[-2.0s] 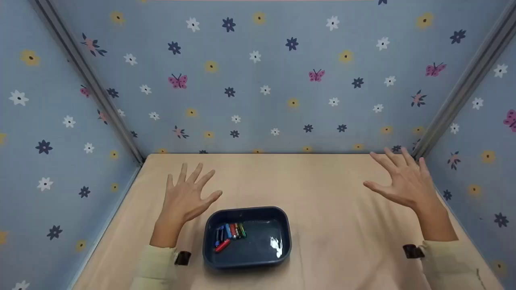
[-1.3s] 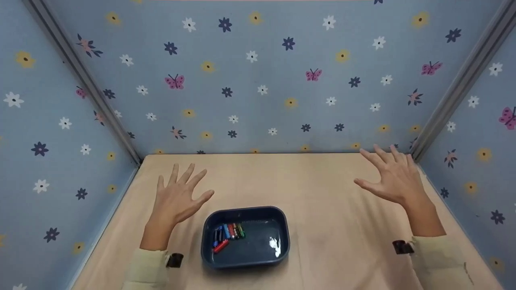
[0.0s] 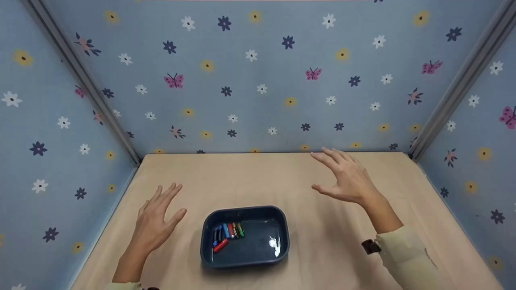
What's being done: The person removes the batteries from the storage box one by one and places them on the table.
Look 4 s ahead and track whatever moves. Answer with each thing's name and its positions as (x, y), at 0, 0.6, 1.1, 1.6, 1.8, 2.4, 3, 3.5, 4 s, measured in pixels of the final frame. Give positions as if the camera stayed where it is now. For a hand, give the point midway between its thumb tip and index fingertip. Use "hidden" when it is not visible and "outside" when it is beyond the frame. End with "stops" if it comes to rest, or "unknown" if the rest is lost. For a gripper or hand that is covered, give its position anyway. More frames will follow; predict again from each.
left hand: (179, 193) (180, 207) (194, 219) (200, 226) (202, 227) stops
right hand: (306, 166) (288, 173) (274, 184) (263, 190) (260, 192) (250, 196) (243, 204) (239, 213) (236, 225)

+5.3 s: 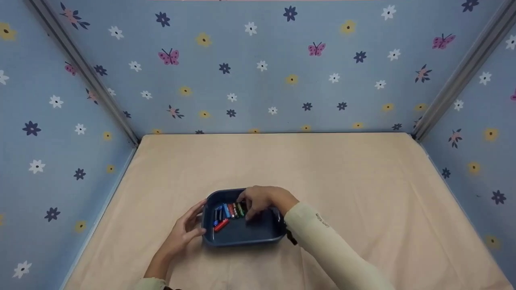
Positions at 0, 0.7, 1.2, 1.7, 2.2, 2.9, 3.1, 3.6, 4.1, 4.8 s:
green battery: (241, 209) (244, 213) (247, 215) (248, 210) (254, 207) (272, 189) (280, 185) (297, 183) (301, 186) (305, 194)
right hand: (236, 207) (238, 212) (241, 212) (243, 208) (247, 204) (265, 186) (274, 183) (289, 180) (295, 183) (298, 192)

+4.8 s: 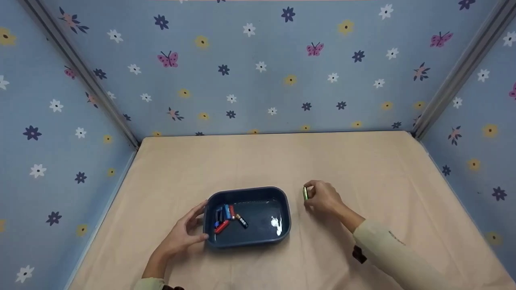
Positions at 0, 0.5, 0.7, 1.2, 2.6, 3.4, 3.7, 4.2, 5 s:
right hand: (299, 192) (301, 191) (300, 191) (300, 177) (266, 180) (241, 190) (239, 197) (235, 208) (232, 216)

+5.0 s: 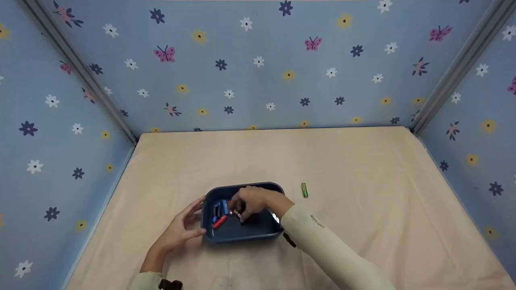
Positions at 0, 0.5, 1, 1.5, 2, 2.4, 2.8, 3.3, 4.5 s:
black and gold battery: (238, 215) (238, 215) (239, 215) (238, 214) (239, 208) (243, 208) (251, 201) (268, 191) (307, 182)
right hand: (230, 212) (230, 213) (233, 213) (233, 213) (233, 208) (237, 206) (244, 199) (262, 190) (300, 179)

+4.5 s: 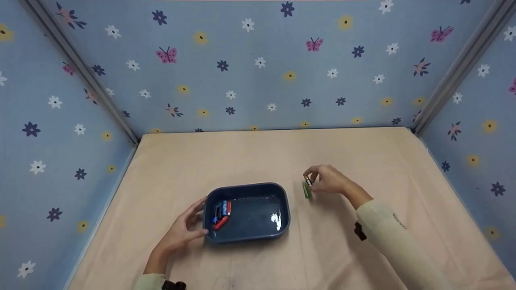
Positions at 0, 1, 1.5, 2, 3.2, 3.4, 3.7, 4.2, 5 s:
right hand: (302, 179) (304, 186) (303, 186) (303, 175) (275, 172) (269, 173) (260, 175) (243, 180) (224, 189)

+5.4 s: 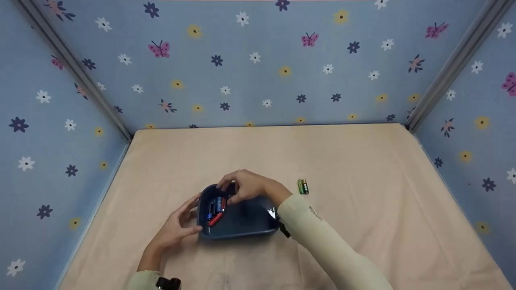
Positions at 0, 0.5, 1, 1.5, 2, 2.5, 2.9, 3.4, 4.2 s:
red battery: (223, 204) (224, 205) (224, 205) (230, 207) (234, 207) (235, 209) (236, 209) (235, 203) (241, 196)
right hand: (217, 192) (218, 203) (219, 204) (224, 205) (228, 205) (229, 207) (230, 208) (227, 203) (234, 193)

